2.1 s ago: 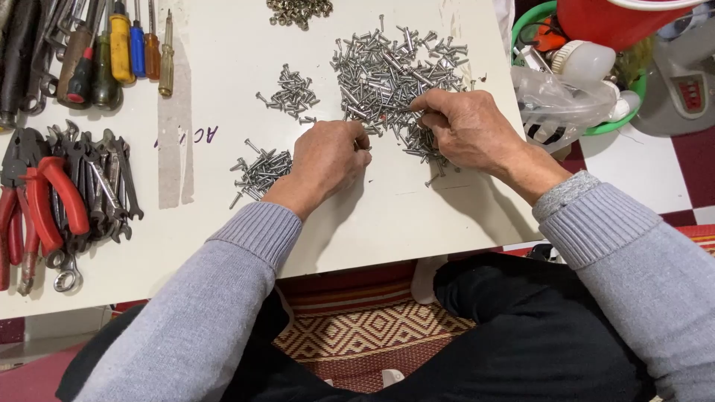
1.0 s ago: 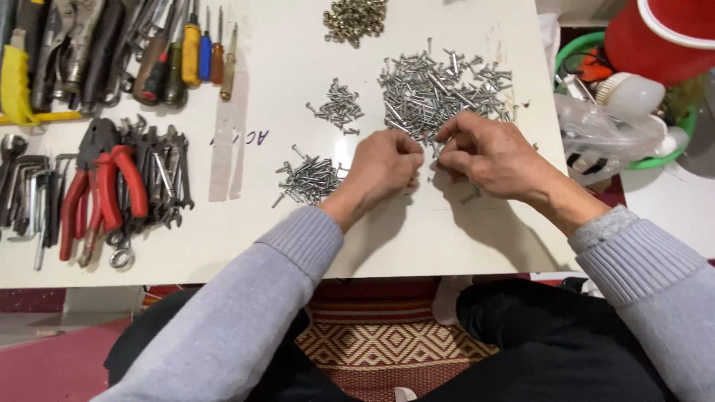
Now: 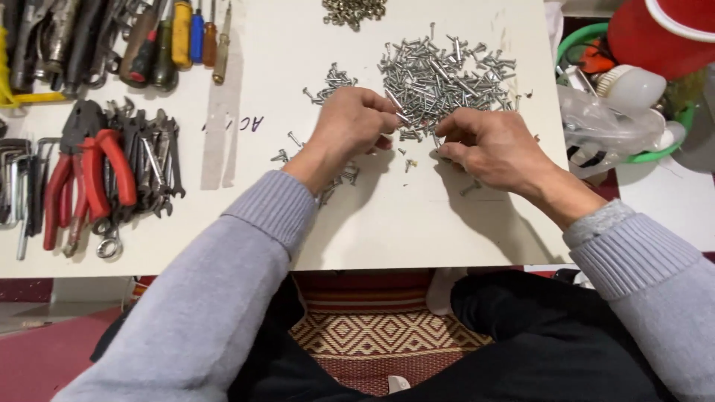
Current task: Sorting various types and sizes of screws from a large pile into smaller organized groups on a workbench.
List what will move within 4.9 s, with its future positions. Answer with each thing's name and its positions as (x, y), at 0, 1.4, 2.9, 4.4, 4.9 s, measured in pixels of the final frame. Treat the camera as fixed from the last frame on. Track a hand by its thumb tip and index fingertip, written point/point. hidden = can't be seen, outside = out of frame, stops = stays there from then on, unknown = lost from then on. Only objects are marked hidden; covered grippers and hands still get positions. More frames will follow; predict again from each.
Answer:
left hand: (398, 124)/(395, 114) (395, 166)/(397, 171) (340, 98)/(329, 89) (387, 110)/(395, 111) (389, 106)/(397, 113)
right hand: (445, 147)/(436, 134) (558, 105)/(562, 113) (403, 155)/(408, 150) (396, 112)/(394, 102) (399, 110)/(393, 96)

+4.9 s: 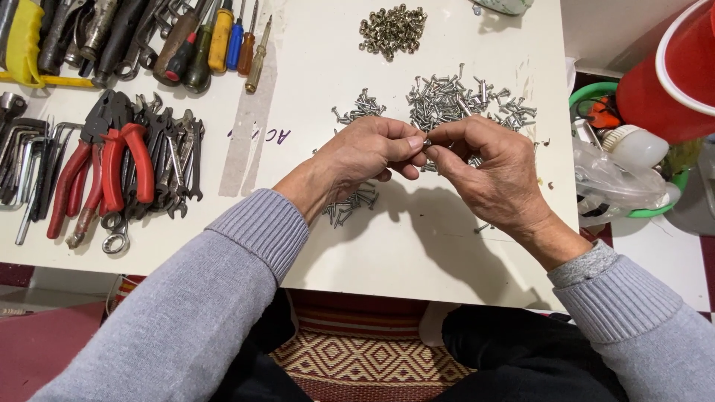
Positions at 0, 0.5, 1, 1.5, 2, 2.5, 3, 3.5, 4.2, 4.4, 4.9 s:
left hand: (422, 140)/(426, 147) (419, 138)/(427, 145) (421, 143)/(426, 147) (391, 114)/(393, 116) (355, 88)/(356, 95) (341, 92)/(339, 98) (358, 120)/(363, 111) (415, 88)/(417, 131) (387, 94)/(407, 147) (417, 142)/(412, 159) (451, 155)/(445, 147)
right hand: (433, 145)/(429, 132) (436, 144)/(433, 134) (435, 145)/(432, 135) (420, 141)/(421, 138) (394, 155)/(393, 147) (392, 142)/(395, 144) (450, 140)/(453, 132) (432, 173)/(437, 163) (435, 175)/(438, 172) (435, 171)/(442, 172) (456, 162)/(453, 163)

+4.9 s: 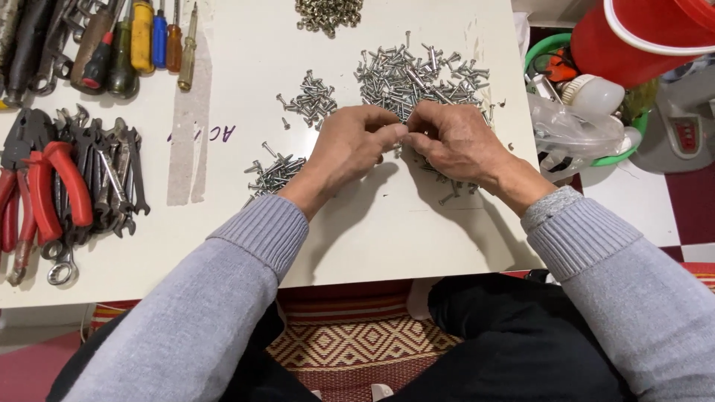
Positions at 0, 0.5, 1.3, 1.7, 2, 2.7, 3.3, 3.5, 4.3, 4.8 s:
left hand: (402, 128)/(396, 121) (396, 140)/(393, 125) (381, 145)/(385, 154) (386, 149)/(384, 153) (387, 149)/(387, 150) (401, 117)/(411, 123) (416, 159)/(411, 150) (417, 162)/(410, 155) (411, 137)/(412, 140) (415, 146)/(418, 145)
right hand: (409, 135)/(407, 136) (420, 137)/(416, 132) (468, 141)/(462, 135) (452, 168)/(453, 154) (442, 171)/(444, 156) (439, 169)/(441, 164) stops

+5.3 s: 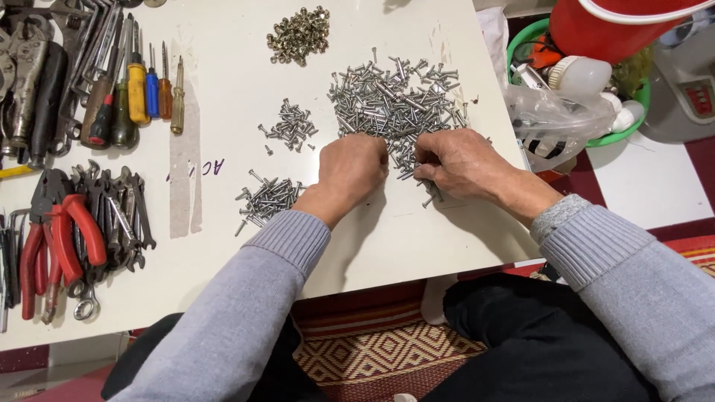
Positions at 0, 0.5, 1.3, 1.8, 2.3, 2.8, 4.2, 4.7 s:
left hand: (381, 169)/(384, 164) (372, 126)/(368, 135) (245, 187)/(274, 187) (249, 197)/(281, 190) (276, 197)/(285, 189) (396, 224)/(399, 227) (348, 158)/(385, 168) (358, 172)/(381, 183)
right hand: (421, 168)/(418, 168) (417, 171)/(419, 167) (412, 170)/(419, 165) (410, 168)/(417, 162) (432, 154)/(429, 145) (424, 180)/(420, 177) (376, 183)/(369, 176) (433, 207)/(421, 204)

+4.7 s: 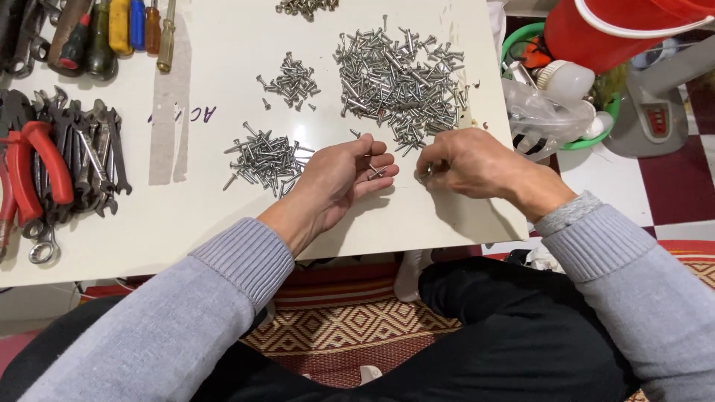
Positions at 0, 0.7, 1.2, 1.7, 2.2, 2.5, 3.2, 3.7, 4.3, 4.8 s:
handful of silver screws: (375, 172) (378, 178) (377, 183) (371, 180) (378, 183) (376, 188) (378, 191) (376, 193) (374, 189) (376, 186)
left hand: (366, 136)/(383, 152) (365, 131)/(392, 156) (377, 171)/(380, 160) (363, 133)/(384, 160) (375, 148)/(390, 168) (379, 159)/(389, 171) (378, 150)/(392, 174) (382, 167)/(389, 173) (383, 155)/(391, 173) (382, 157)/(391, 172)
right hand: (430, 182)/(419, 178) (397, 154)/(389, 150) (429, 177)/(434, 170) (432, 169)/(440, 176) (441, 153)/(435, 146) (447, 160)/(433, 156) (406, 167)/(400, 164) (435, 162)/(428, 159) (432, 131)/(425, 134) (418, 132)/(408, 128)

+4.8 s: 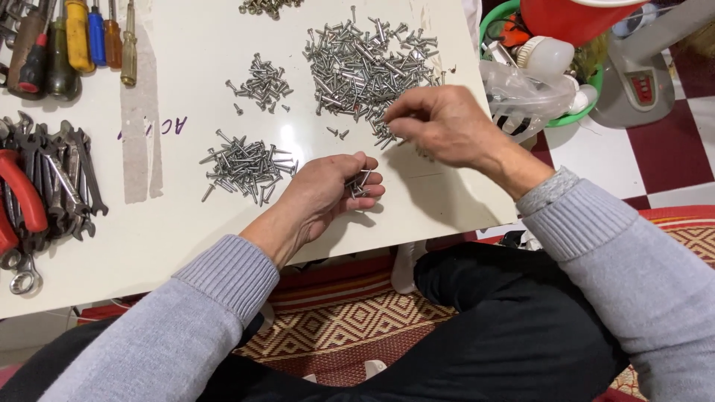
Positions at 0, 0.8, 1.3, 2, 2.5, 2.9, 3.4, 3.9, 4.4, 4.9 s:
handful of silver screws: (357, 184) (357, 193) (356, 196) (357, 198) (357, 200) (357, 199) (359, 201) (361, 207) (340, 209) (339, 197)
small brass nut: hidden hidden hidden hidden (405, 151) (405, 151) (370, 114) (331, 72) (263, 24) (242, 23)
left hand: (360, 154)/(372, 168) (366, 167)/(373, 173) (368, 170)/(374, 177) (369, 172)/(373, 179) (368, 173)/(372, 180) (366, 172)/(372, 182) (367, 176)/(374, 183) (365, 184)/(372, 181) (345, 192)/(357, 184) (347, 179)/(356, 175)
right hand: (394, 125)/(384, 122) (415, 140)/(411, 133) (413, 144)/(407, 140) (418, 147)/(414, 140) (417, 139)/(417, 136) (420, 134)/(413, 134) (397, 154)/(403, 151) (328, 85)/(336, 77) (262, 33)/(267, 22) (342, 71)/(336, 63)

